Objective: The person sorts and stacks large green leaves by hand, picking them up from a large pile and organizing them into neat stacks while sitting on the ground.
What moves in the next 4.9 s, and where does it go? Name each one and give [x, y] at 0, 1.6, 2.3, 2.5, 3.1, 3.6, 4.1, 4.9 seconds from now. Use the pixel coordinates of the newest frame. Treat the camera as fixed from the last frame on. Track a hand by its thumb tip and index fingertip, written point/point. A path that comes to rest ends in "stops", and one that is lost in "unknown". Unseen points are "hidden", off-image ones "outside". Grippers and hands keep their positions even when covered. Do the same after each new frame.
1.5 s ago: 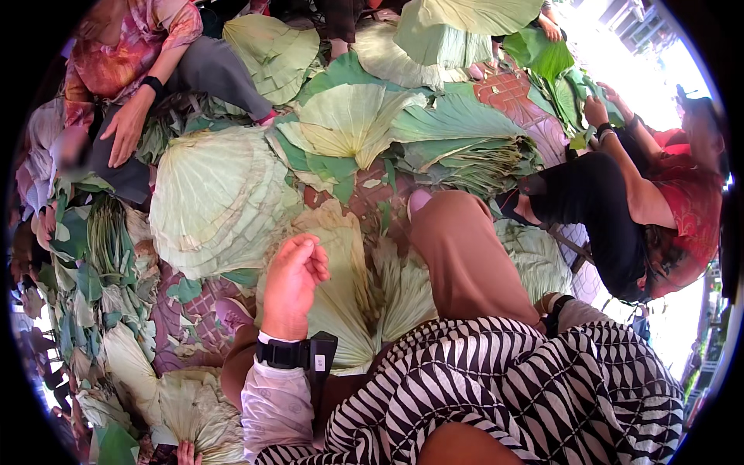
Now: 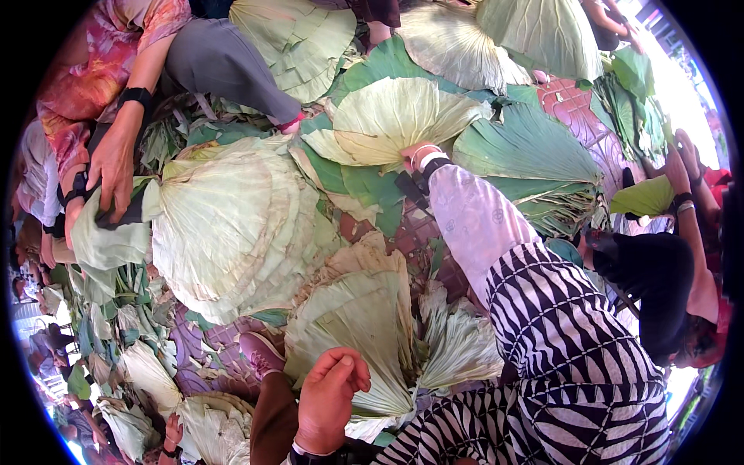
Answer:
pale folded lotus leaf: [395, 120] [583, 323] [603, 321] [603, 321] [603, 321] [603, 321] [603, 321] hidden
pale fan-shaped lotus leaf: hidden [419, 129] [419, 129] [419, 129] [419, 129] [413, 138] [505, 219] [569, 324]
left hand: [347, 362]/[356, 358] [374, 347]/[377, 345] [356, 367]/[362, 363] [364, 364]/[370, 360] [357, 364]/[364, 359] [362, 363]/[369, 361] [359, 350]/[365, 346] [371, 352]/[376, 350]
right hand: [401, 162]/[406, 158] [574, 355]/[576, 359] [548, 323]/[545, 324] [535, 297]/[532, 289] [427, 189]/[428, 189] [425, 192]/[428, 194] [575, 233]/[570, 220] [601, 338]/[604, 330]

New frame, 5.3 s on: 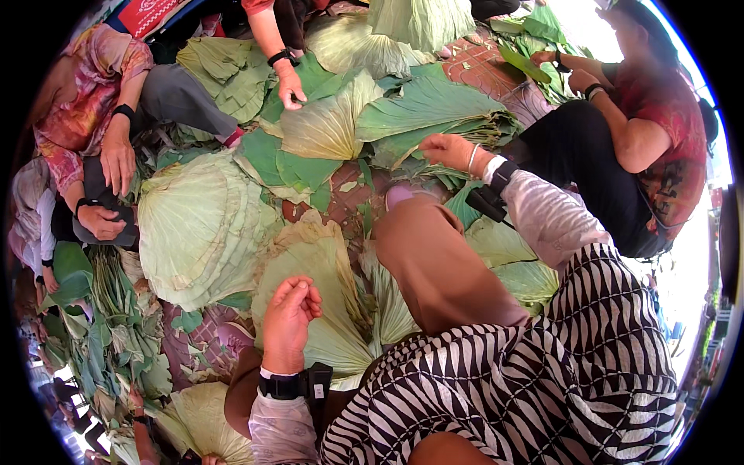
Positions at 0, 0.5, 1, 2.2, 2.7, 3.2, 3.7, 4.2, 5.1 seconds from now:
green lotus leaf with tan underside: [285, 165] [285, 165] [266, 140] [270, 356] [293, 299] [308, 270] [281, 264] [347, 330] [291, 291]
left hand: [298, 285]/[305, 284] [279, 297]/[286, 292] [284, 295]/[290, 290] [291, 294]/[288, 283] [269, 298]/[261, 300] [242, 322]/[245, 325] [276, 296]/[253, 278] [291, 302]/[286, 291] [279, 329]/[256, 319]
right hand: [424, 156]/[418, 152] [334, 179]/[342, 171] [314, 198]/[298, 182] [286, 287]/[277, 275] [292, 243]/[289, 231] [311, 204]/[309, 195] [273, 237]/[270, 219] [301, 299]/[278, 290] [287, 260]/[283, 245]

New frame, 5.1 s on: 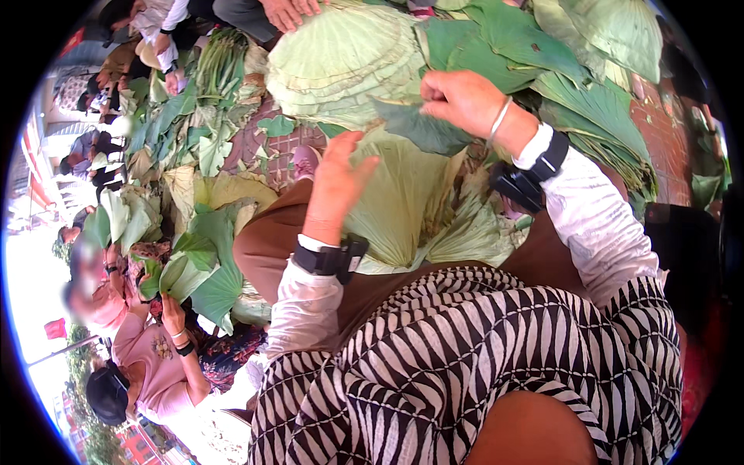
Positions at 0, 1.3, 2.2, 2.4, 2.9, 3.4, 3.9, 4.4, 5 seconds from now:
green lotus leaf with tan underside: [421, 126] [364, 185] [373, 202] [381, 197] [391, 205] stops
left hand: [372, 159]/[360, 137] [381, 217]/[385, 210] [409, 237]/[410, 212] [412, 232]/[411, 211] [391, 223]/[430, 193] [197, 222]/[171, 201] [270, 101]/[291, 105] [317, 89]/[339, 91] [354, 87]/[374, 86]
right hand: [430, 107]/[435, 94] [441, 79]/[442, 75] [435, 152]/[439, 141] [450, 168]/[448, 163] [463, 174]/[466, 166] [483, 140]/[490, 142] [507, 102]/[515, 111] [520, 83]/[523, 86] [531, 26]/[537, 30]

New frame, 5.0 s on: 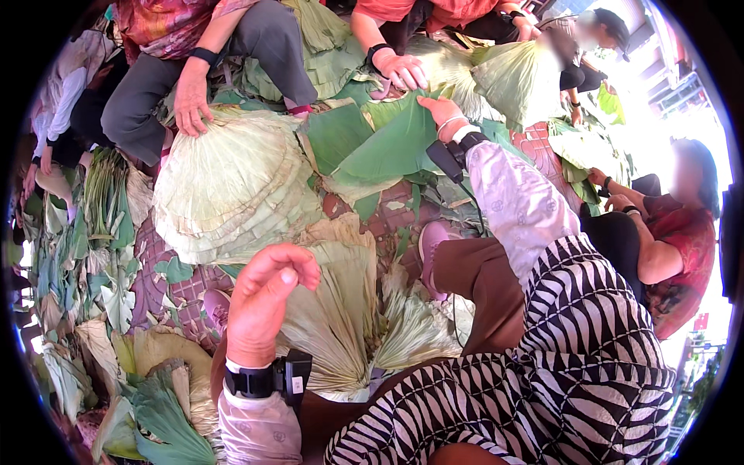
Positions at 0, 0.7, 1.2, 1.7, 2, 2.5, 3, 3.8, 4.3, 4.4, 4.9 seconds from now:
large pale-backed lotus leaf: [389, 148] [301, 261] [333, 196] [319, 223] [312, 240] [342, 260] [353, 233] [342, 199] [395, 175] [441, 113] [613, 169]
green folded lotus leaf: hidden hidden hidden [437, 89] [442, 121] [413, 124] hidden hidden hidden hidden hidden
left hand: [299, 271]/[318, 258] [299, 234]/[315, 201] [327, 224]/[329, 208] [238, 210]/[252, 190] [214, 224]/[233, 203] [346, 231]/[340, 215] [337, 230]/[325, 212] [269, 221]/[280, 199] [320, 224]/[326, 213] [319, 225]/[328, 220] [300, 231]/[308, 229]
right hand: [433, 99]/[438, 101] [378, 286]/[362, 265] [334, 270]/[345, 225] [500, 108]/[491, 97] [502, 103]/[485, 98] [370, 190]/[357, 209] [342, 222]/[329, 223] [324, 298]/[329, 283] [348, 196]/[353, 192] [391, 148]/[389, 150] [651, 173]/[639, 173]

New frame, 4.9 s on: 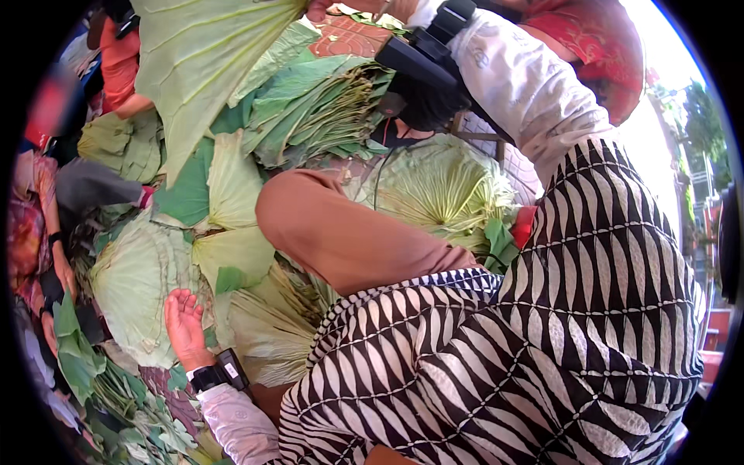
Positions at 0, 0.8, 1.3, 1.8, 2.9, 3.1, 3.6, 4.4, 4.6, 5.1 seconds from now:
large pale-backed lotus leaf: [203, 64] hidden hidden [442, 170] [428, 183] [426, 178] [441, 176] hidden hidden hidden
pale yellow-green lotus leaf: [235, 186] [235, 186] [235, 186] [235, 186] [235, 186] [235, 186] [235, 186] [235, 186] [235, 186] [197, 201]
left hand: [173, 297]/[178, 290] [201, 268]/[208, 267] [205, 274]/[212, 272] [203, 288]/[211, 286] [218, 296]/[223, 292] [220, 294]/[225, 292] [206, 299]/[211, 297] [156, 310]/[161, 306] [163, 329]/[167, 324] [178, 317]/[184, 311]
right hand: outside/[296, 1] [445, 182]/[441, 172] [420, 164]/[421, 154] [437, 184]/[442, 175] [496, 246]/[493, 244] [445, 206]/[442, 202] [451, 194]/[450, 185] [217, 159]/[225, 151] [255, 197]/[269, 194] [209, 194]/[207, 183]

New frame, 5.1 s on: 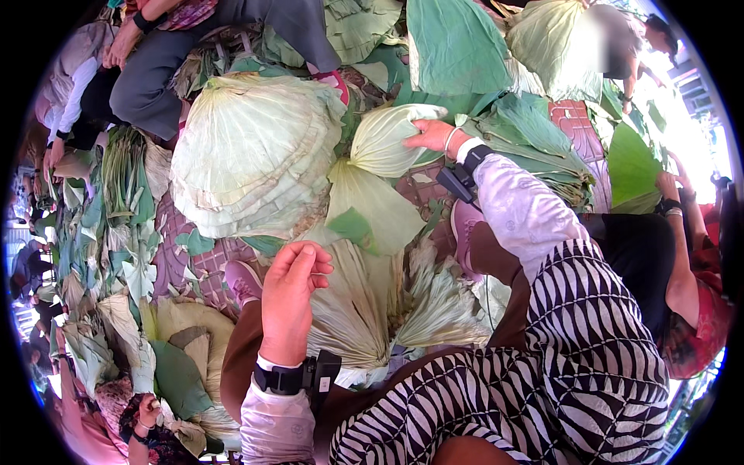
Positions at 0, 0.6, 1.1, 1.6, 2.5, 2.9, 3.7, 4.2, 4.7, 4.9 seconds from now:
pale yellow-green lotus leaf: [393, 139] [391, 236] [347, 177] [409, 248] [371, 339] [363, 331] hidden hidden hidden hidden
pale lotus leaf with green flap: [372, 209] [372, 209] [372, 209] [372, 209] [372, 209] [358, 184] [390, 266] [372, 291] [371, 271] [379, 263]
left hand: [308, 249]/[318, 247] [310, 224]/[327, 212] [315, 225]/[312, 209] [327, 213]/[335, 203] [372, 337]/[375, 328] [376, 340]/[378, 333] [310, 241]/[308, 217] [361, 279]/[361, 266] [337, 236]/[336, 219] [338, 247]/[330, 237]
right hand: [405, 143]/[406, 129] [427, 201]/[399, 175] [422, 165]/[421, 143] [384, 174]/[378, 160] [369, 181]/[379, 178] [365, 204]/[369, 196] [450, 193]/[419, 184] [376, 245]/[362, 219] [351, 219]/[349, 207] [354, 234]/[351, 226]

